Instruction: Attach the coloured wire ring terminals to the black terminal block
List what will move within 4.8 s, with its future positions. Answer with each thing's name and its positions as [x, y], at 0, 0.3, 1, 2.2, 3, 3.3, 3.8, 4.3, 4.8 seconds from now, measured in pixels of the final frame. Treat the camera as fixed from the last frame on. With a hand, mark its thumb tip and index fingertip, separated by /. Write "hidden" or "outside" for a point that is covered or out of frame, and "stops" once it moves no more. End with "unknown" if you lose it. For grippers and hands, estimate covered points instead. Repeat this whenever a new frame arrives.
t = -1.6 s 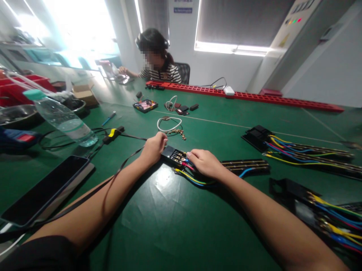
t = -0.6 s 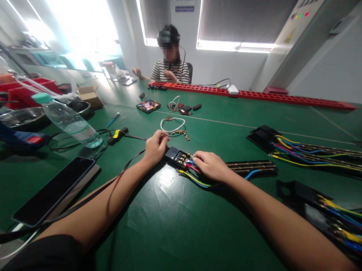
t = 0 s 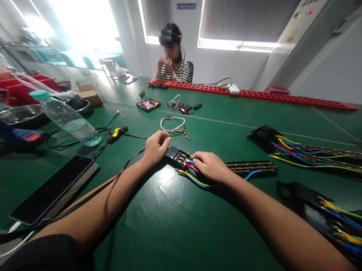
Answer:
left hand: [169, 138]/[169, 138] [168, 138]/[167, 139] [169, 138]/[167, 138] [171, 142]/[170, 139] [172, 141]/[171, 138] [175, 142]/[175, 140] [183, 148]/[184, 147] [184, 150]/[185, 148] [184, 151]/[185, 149]

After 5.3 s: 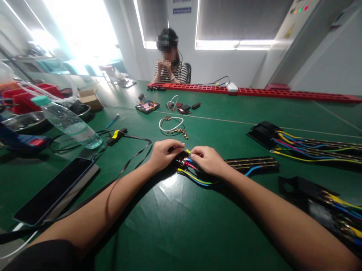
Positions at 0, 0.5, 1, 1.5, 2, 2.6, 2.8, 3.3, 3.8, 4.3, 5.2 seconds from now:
left hand: [183, 149]/[184, 147] [183, 150]/[185, 147] [183, 150]/[185, 148] [183, 151]/[186, 149] [183, 151]/[185, 150] [176, 149]/[181, 148] [176, 152]/[179, 151] [178, 155]/[182, 151] [179, 160]/[182, 150] [181, 163]/[183, 152] [183, 165]/[183, 154]

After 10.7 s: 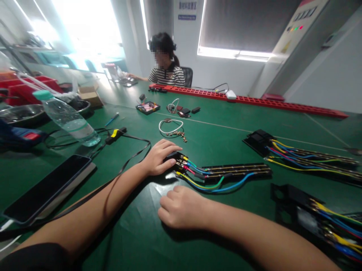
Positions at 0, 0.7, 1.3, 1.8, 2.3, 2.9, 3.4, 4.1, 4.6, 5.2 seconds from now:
yellow-green wire with ring terminal: [197, 186] [197, 186] [197, 186] [197, 186] [197, 186] [197, 186] [197, 186] [197, 186] [197, 186] [179, 175]
left hand: [176, 161]/[183, 150] [173, 138]/[180, 143] [181, 137]/[187, 141] [186, 139]/[186, 141] [185, 140]/[186, 142] [185, 141]/[187, 141] [182, 142]/[182, 143] [171, 146]/[172, 147] [172, 140]/[171, 140] [174, 149]/[177, 150]
right hand: [163, 212]/[170, 214] [161, 215]/[168, 217] [164, 209]/[170, 211] [165, 208]/[171, 209] [166, 208]/[171, 209] [167, 206]/[172, 206] [167, 205]/[172, 205] [167, 205]/[172, 205] [169, 203]/[173, 205] [187, 184]/[185, 186]

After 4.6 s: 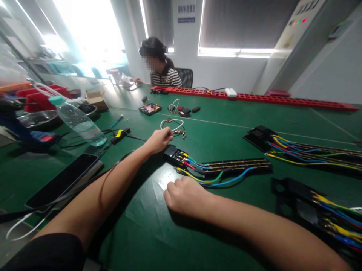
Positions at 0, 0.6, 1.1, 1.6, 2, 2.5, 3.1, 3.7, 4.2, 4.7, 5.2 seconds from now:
yellow-green wire with ring terminal: [198, 181] [180, 170] [181, 170] [180, 170] [179, 171] [179, 167] [185, 158] [187, 155] stops
left hand: [172, 138]/[172, 138] [174, 146]/[177, 147] [177, 147]/[178, 148] [179, 149]/[178, 147] [179, 149]/[178, 148] [177, 147]/[177, 146] [177, 146]/[176, 143] [178, 148]/[178, 146] [179, 149]/[180, 148] [180, 150]/[182, 149] [180, 151]/[183, 148]
right hand: [170, 196]/[174, 198] [187, 179]/[186, 181] [189, 175]/[187, 178] [187, 174]/[187, 178] [187, 173]/[187, 177] [187, 169]/[187, 171] [193, 158]/[194, 163] stops

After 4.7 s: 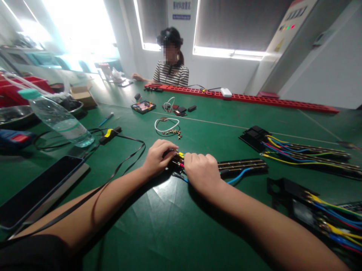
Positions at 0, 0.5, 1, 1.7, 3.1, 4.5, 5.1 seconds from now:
left hand: [175, 151]/[178, 150] [176, 152]/[179, 149] [174, 151]/[179, 149] [174, 151]/[179, 150] [172, 155]/[175, 153] [178, 165]/[176, 158] [178, 165]/[176, 158]

